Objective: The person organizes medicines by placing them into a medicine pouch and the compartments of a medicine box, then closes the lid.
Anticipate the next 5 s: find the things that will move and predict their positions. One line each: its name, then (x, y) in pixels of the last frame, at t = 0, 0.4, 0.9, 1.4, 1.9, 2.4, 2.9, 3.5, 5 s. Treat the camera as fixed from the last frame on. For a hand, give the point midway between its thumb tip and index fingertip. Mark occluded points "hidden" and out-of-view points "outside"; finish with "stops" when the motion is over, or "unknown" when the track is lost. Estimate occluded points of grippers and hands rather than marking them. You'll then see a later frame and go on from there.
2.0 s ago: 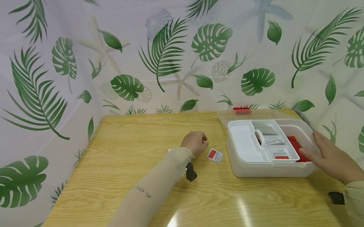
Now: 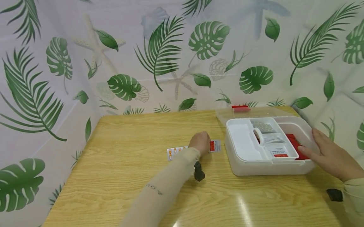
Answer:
small red and white sachet: (214, 146) (211, 129) (224, 126) (241, 137) (230, 144) (225, 150) (223, 154) stops
white medicine box with clear hinged lid and red latch: (271, 146) (271, 146) (266, 146) (253, 147) (227, 147) (222, 147) stops
left hand: (213, 138) (207, 123) (218, 120) (233, 128) (225, 134) (221, 138) (218, 141) (176, 140) (170, 149)
right hand: (301, 136) (301, 136) (295, 136) (280, 137) (256, 138) (251, 138) (252, 137) unknown

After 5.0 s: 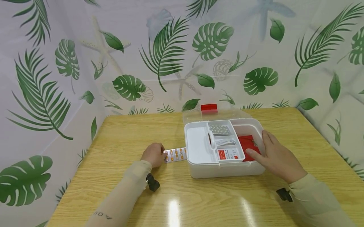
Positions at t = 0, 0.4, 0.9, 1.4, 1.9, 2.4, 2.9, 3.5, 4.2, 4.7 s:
blister pack of orange capsules: (176, 154) (172, 149) (166, 146) (164, 143) (164, 135) (175, 136) (188, 143) (197, 145) (200, 150) (199, 153)
left hand: (173, 149) (169, 147) (165, 142) (161, 137) (160, 128) (171, 126) (187, 128) (202, 127) (204, 134) (202, 139)

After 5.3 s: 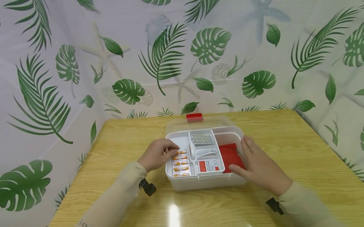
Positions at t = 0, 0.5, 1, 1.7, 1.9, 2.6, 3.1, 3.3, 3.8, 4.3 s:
blister pack of orange capsules: (181, 163) (168, 169) stops
white medicine box with clear hinged lid and red latch: (207, 158) (195, 164) stops
left hand: (184, 148) (173, 153) (157, 132) (163, 135) (164, 135) (163, 134) stops
right hand: (236, 150) (225, 156) (235, 134) (226, 133) (226, 133) (227, 131) (227, 129) stops

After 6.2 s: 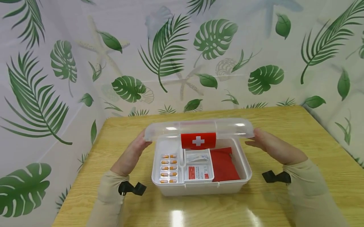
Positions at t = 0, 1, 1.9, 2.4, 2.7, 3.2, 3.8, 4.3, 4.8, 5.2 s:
white medicine box with clear hinged lid and red latch: (200, 159) (195, 136) stops
left hand: (160, 129) (162, 127) (179, 141) (188, 142) (189, 146) (189, 149) (188, 151) (181, 137) (186, 140) (186, 141)

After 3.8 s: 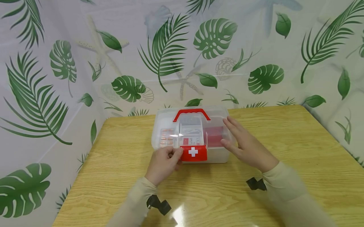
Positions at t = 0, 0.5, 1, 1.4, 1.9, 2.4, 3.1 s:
left hand: (188, 150) (181, 137) (186, 140) stops
right hand: (224, 129) (215, 137) (213, 140) stops

